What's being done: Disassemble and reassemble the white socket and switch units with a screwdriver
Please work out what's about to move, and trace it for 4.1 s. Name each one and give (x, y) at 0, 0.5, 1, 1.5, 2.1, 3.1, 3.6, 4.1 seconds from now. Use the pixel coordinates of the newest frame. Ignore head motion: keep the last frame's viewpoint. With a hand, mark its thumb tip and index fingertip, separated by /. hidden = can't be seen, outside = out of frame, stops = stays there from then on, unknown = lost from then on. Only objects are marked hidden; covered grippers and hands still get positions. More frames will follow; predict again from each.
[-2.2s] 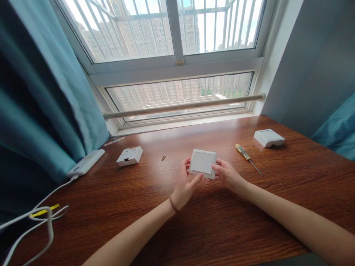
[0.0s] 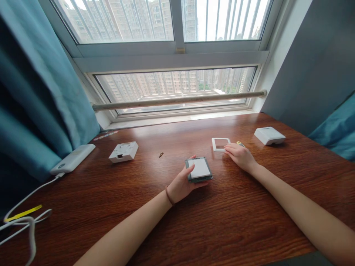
dark grey switch mechanism plate: (199, 169) (199, 170) (199, 170) (193, 168) stops
white rocker cover: (204, 167) (204, 168) (204, 168) (197, 165) (197, 164) stops
white rocker cover: (194, 168) (194, 170) (195, 169) (188, 166) stops
yellow and grey screwdriver: (246, 151) (246, 151) (246, 151) (246, 152) (237, 146) (222, 156) stops
left hand: (194, 164)/(196, 156) (193, 165)/(196, 156) (197, 173)/(198, 158) (194, 168)/(198, 163) (193, 167)/(196, 161) (194, 167)/(194, 158) stops
right hand: (226, 152)/(222, 152) (228, 152)/(224, 154) (231, 151)/(224, 152) (241, 146)/(244, 147) (242, 141)/(246, 137) (229, 152)/(232, 153) (227, 153)/(228, 153) (225, 155)/(227, 155)

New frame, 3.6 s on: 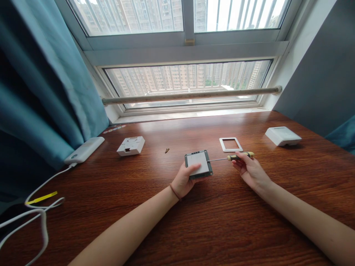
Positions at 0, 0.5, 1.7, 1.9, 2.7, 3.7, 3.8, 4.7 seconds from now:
white rocker cover: (202, 163) (202, 160) (217, 141) (237, 140) (233, 143) stops
yellow and grey screwdriver: (232, 157) (231, 158) (236, 148) (252, 149) (250, 150) (230, 160) stops
left hand: (201, 164)/(200, 156) (202, 164)/(200, 155) (200, 160)/(196, 154) (200, 160)/(197, 155) (193, 160)/(201, 159) (198, 159)/(204, 158) stops
right hand: (236, 153)/(238, 153) (234, 154)/(236, 155) (221, 148)/(227, 148) (235, 142)/(242, 142) (237, 141)/(240, 143) (232, 157)/(229, 161) (232, 156)/(230, 159) (234, 152)/(235, 158)

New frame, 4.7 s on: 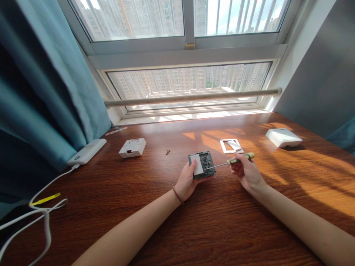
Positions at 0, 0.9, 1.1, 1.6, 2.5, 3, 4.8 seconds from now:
white rocker cover: (197, 164) (204, 167) (208, 163) (235, 150) (225, 149) (223, 149) (234, 148)
yellow and grey screwdriver: (232, 161) (230, 190) (234, 184) (246, 155) (245, 150) (234, 148) (260, 150)
left hand: (197, 159)/(203, 158) (203, 164)/(205, 160) (202, 163)/(204, 158) (201, 161)/(204, 158) (201, 162)/(205, 158) (201, 162)/(205, 158) (204, 165)/(205, 158)
right hand: (234, 153)/(235, 159) (215, 185)/(206, 176) (219, 174)/(211, 168) (233, 148)/(234, 148) (235, 152)/(232, 150) (228, 152)/(225, 145) (250, 138)/(254, 142)

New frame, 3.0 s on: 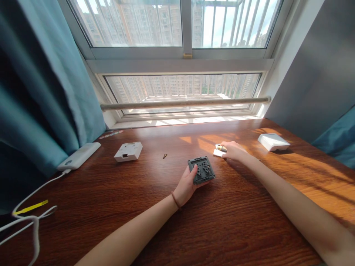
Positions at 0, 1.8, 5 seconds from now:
white rocker cover: (219, 153) (229, 151) (229, 151)
yellow and grey screwdriver: (229, 151) (253, 153) (262, 168)
left hand: (198, 165)/(201, 162) (201, 168)/(202, 162) (202, 179)/(201, 161)
right hand: (223, 156)/(221, 149) (244, 142)/(247, 146) (248, 193)/(237, 185)

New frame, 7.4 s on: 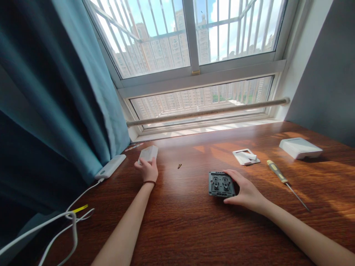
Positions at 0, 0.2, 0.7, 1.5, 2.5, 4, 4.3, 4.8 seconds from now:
dark grey switch mechanism plate: (222, 185) (223, 179) (227, 172) (223, 182) (225, 185) stops
white switch back box: (148, 155) (178, 151) (220, 179) (224, 188) (225, 191) stops
left hand: (156, 158)/(146, 156) (170, 155)/(175, 154) (208, 176)/(225, 183) (214, 183)/(219, 185) (216, 185)/(212, 172) (179, 165)/(177, 167) (179, 165)/(177, 167) (177, 167)/(176, 168)
right hand: (226, 201)/(223, 172) (227, 196)/(226, 167) (231, 189)/(230, 163) (230, 200)/(225, 168) (232, 202)/(224, 171) (271, 170)/(282, 175) stops

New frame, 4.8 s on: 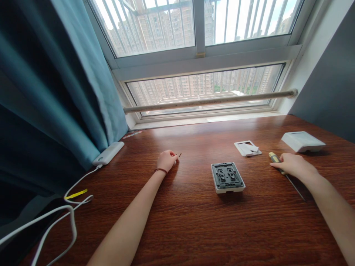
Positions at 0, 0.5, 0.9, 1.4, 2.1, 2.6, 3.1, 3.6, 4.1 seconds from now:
yellow and grey screwdriver: (284, 172) (281, 153) (268, 150) (271, 149) (268, 150) (268, 152) (268, 155) (267, 158) (266, 158)
small dark screw: (177, 156) (177, 150) (221, 162) (237, 163) (236, 167) stops
left hand: (177, 156)/(176, 157) (179, 150)/(178, 151) (220, 163)/(218, 162) (234, 164)/(233, 164) (235, 171)/(236, 171) stops
right hand: (270, 163)/(281, 166) (275, 143)/(279, 148) (271, 144)/(272, 145) (274, 142)/(275, 143) (271, 144)/(273, 144) (268, 146)/(271, 146) (267, 151)/(270, 150) (266, 155)/(268, 153) (264, 154)/(267, 154)

